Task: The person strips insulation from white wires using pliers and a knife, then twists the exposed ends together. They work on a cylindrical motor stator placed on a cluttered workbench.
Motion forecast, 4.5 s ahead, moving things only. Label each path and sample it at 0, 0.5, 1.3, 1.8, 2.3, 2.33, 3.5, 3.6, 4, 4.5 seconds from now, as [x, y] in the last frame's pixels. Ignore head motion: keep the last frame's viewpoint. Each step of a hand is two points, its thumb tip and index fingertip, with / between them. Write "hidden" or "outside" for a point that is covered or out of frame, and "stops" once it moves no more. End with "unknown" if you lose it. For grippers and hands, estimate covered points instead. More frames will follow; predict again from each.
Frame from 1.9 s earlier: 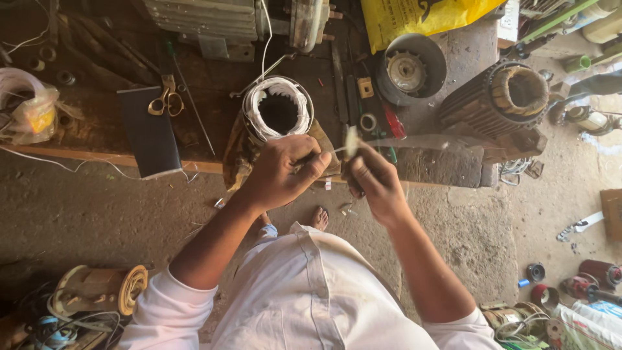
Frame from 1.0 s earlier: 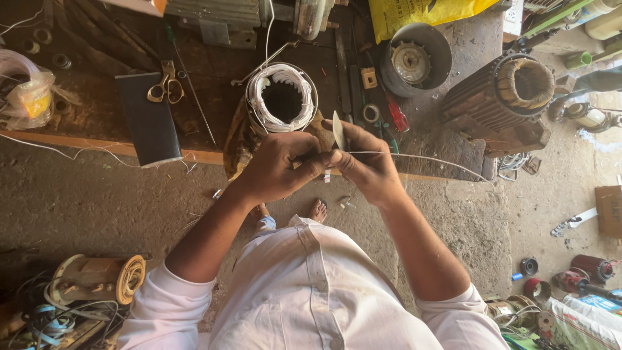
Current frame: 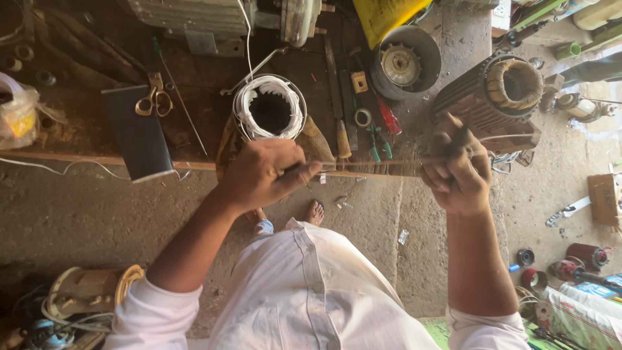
small dark-handled knife: [457, 138] [392, 172] [540, 169] [437, 196] [366, 215] [366, 219] [360, 241] [345, 248] [321, 262] [325, 271]
white stator lead wire: [355, 164] [386, 150] [423, 160] [387, 194] [387, 194] [387, 194] [326, 206] [314, 221] [303, 234] [304, 241]
black cable with coloured wire ends: hidden hidden hidden [380, 214] [336, 200] [336, 202] [307, 234] [304, 236] [294, 240] [293, 244]
left hand: [315, 171]/[292, 176] [361, 159]/[334, 166] [387, 173]/[358, 177] [367, 193]/[362, 179] [348, 199]/[343, 191] [349, 203]/[344, 196] [314, 255]/[314, 253] [312, 258]/[313, 251] [307, 253]/[305, 249] [303, 258]/[302, 252]
right hand: [459, 156]/[445, 122] [399, 191]/[383, 146] [532, 187]/[524, 165] [428, 162]/[435, 149] [363, 216]/[358, 207] [362, 220]/[356, 212] [354, 228]/[349, 222] [337, 238]/[331, 232] [313, 258]/[309, 252] [319, 267]/[315, 262]

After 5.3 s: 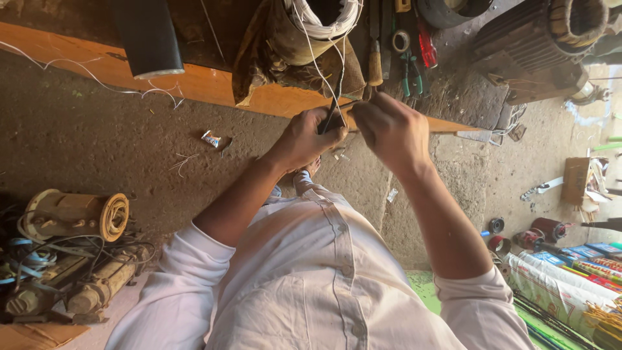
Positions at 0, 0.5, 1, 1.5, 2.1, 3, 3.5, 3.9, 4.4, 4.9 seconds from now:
small dark-handled knife: [363, 113] [375, 141] [387, 146] [406, 121] [421, 125] [434, 112] [429, 131] [425, 161] [431, 160] [436, 153]
white stator lead wire: [336, 105] [343, 102] [350, 102] [368, 106] [381, 106] [391, 104] [397, 95] [402, 97] [410, 94] [407, 91]
black cable with coloured wire ends: [328, 119] [335, 114] [347, 115] [363, 114] [380, 112] [392, 116] [408, 110] [403, 108] [410, 110] [409, 109]
left hand: [345, 131]/[337, 134] [352, 128]/[343, 127] [360, 129]/[354, 125] [377, 127]/[373, 122] [398, 127]/[388, 125] [411, 128]/[404, 123] [425, 125]/[419, 120] [424, 124]/[414, 120] [432, 120]/[422, 117] [430, 116]/[423, 115]
right hand: [358, 117]/[357, 117] [363, 135]/[363, 136] [377, 139]/[373, 138] [397, 115]/[391, 116] [409, 121]/[403, 120] [424, 114]/[414, 115] [419, 123]/[412, 122] [416, 159]/[406, 160] [425, 154]/[415, 154] [427, 153]/[419, 143]

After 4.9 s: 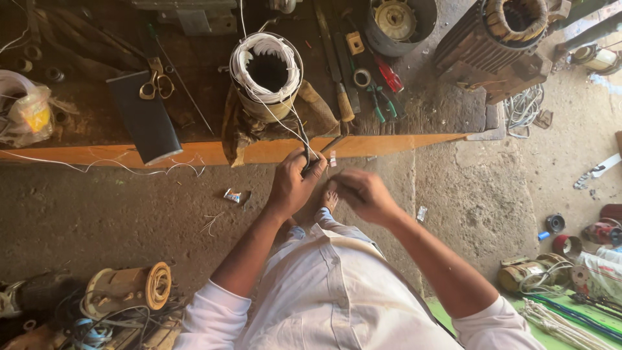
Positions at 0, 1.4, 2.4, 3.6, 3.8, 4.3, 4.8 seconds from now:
small dark-handled knife: [347, 188] [345, 193] [371, 172] [347, 167] [340, 179] [338, 172] hidden
white stator lead wire: [305, 144] [309, 144] [311, 146] [310, 138] [306, 137] [299, 137] [279, 153]
left hand: [323, 161]/[320, 161] [327, 164]/[321, 162] [334, 160]/[331, 159] [330, 156]/[327, 152] [325, 156]/[322, 152] [318, 162]/[317, 159] [295, 184]/[294, 182]
right hand: [336, 190]/[332, 182] [334, 190]/[333, 186] [367, 167]/[358, 166] [334, 165]/[327, 164] [325, 181]/[320, 187] [329, 169]/[327, 167] [309, 195]/[302, 183]

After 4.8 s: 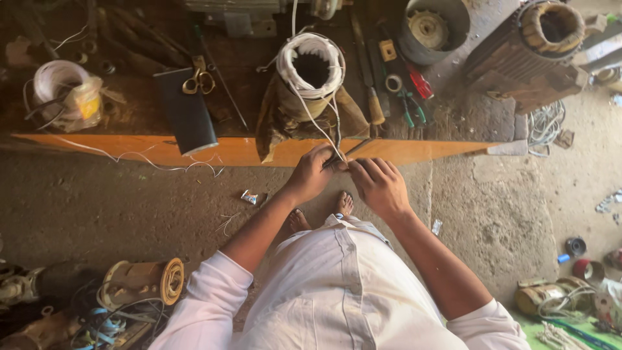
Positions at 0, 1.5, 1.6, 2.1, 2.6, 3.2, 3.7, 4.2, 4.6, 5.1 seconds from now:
small dark-handled knife: hidden [454, 55] [456, 53] [452, 57] [438, 51] [432, 45] [426, 39] [446, 45] [440, 61] [406, 55]
white stator lead wire: [328, 138] [345, 108] stops
green-handled long-nose pliers: [408, 102] hidden hidden hidden hidden [427, 63] [425, 76] [315, 125] [293, 174] [242, 132]
black cable with coloured wire ends: [333, 157] [332, 137] stops
left hand: [344, 163]/[341, 162] [343, 152]/[334, 147] [345, 150]/[335, 146] [338, 113]/[302, 101] [299, 87]/[308, 113] [280, 117]/[289, 136] [455, 58]/[445, 37] [345, 101]/[337, 98] [318, 155]/[312, 153] [261, 117]/[253, 121]
right hand: [354, 175]/[350, 163] [441, 61]/[453, 50] [443, 60]/[455, 49] [439, 61]/[452, 51] [426, 53]/[441, 40] [436, 54]/[438, 58] [449, 59]/[436, 66] [445, 53]/[429, 49] [433, 63]/[435, 60] [401, 58]/[408, 64]

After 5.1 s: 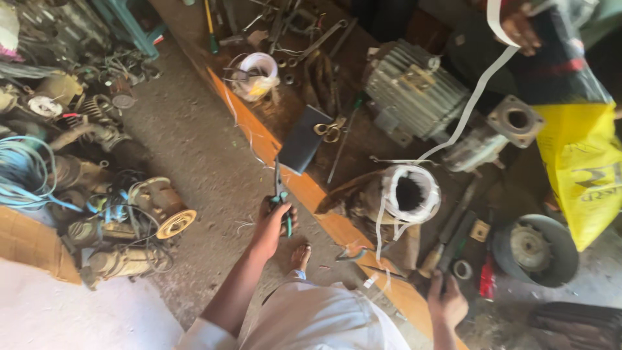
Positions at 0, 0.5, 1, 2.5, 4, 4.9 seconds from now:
small dark-handled knife: [444, 264] [420, 250] hidden [492, 330] [440, 291] [452, 313]
green-handled long-nose pliers: [279, 195] [264, 153] [299, 152] [324, 250] [284, 178] [302, 206]
left hand: [289, 202]/[283, 199] [274, 156]/[270, 156] [307, 157]/[306, 161] [328, 257]/[328, 255] [290, 185]/[288, 188] [304, 214]/[304, 214]
right hand: [437, 263]/[441, 272] [419, 243]/[426, 245] outside [483, 325]/[483, 320] [432, 278]/[441, 286] [437, 301]/[443, 304]

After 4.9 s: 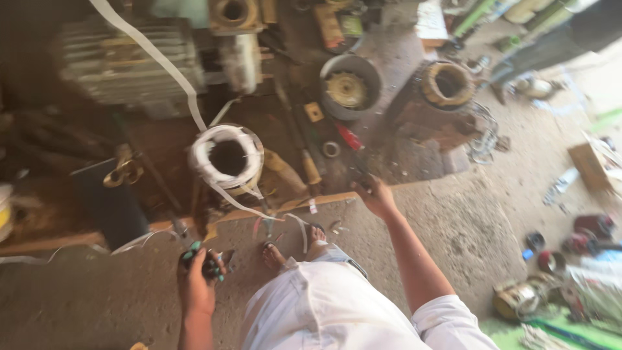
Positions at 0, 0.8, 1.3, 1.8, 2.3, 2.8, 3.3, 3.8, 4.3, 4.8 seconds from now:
small dark-handled knife: [363, 178] [410, 165] hidden hidden hidden [349, 184] [343, 179] [341, 177] [342, 178] [340, 173]
green-handled long-nose pliers: [192, 248] [245, 241] [241, 286] [210, 294] [206, 216] [204, 260] [199, 244] [187, 247] outside [150, 232]
left hand: [201, 251]/[202, 250] [255, 240]/[258, 242] [251, 282]/[251, 279] [220, 285]/[221, 284] [217, 217]/[215, 215] [210, 265]/[212, 266] [205, 248]/[206, 243] [194, 248]/[196, 247] outside [151, 232]/[161, 230]
right hand: [349, 183]/[355, 178] [402, 162]/[397, 166] outside [351, 134]/[345, 135] [361, 142]/[358, 149] [339, 172]/[340, 170] [333, 163]/[332, 173] [330, 163]/[331, 174] stops

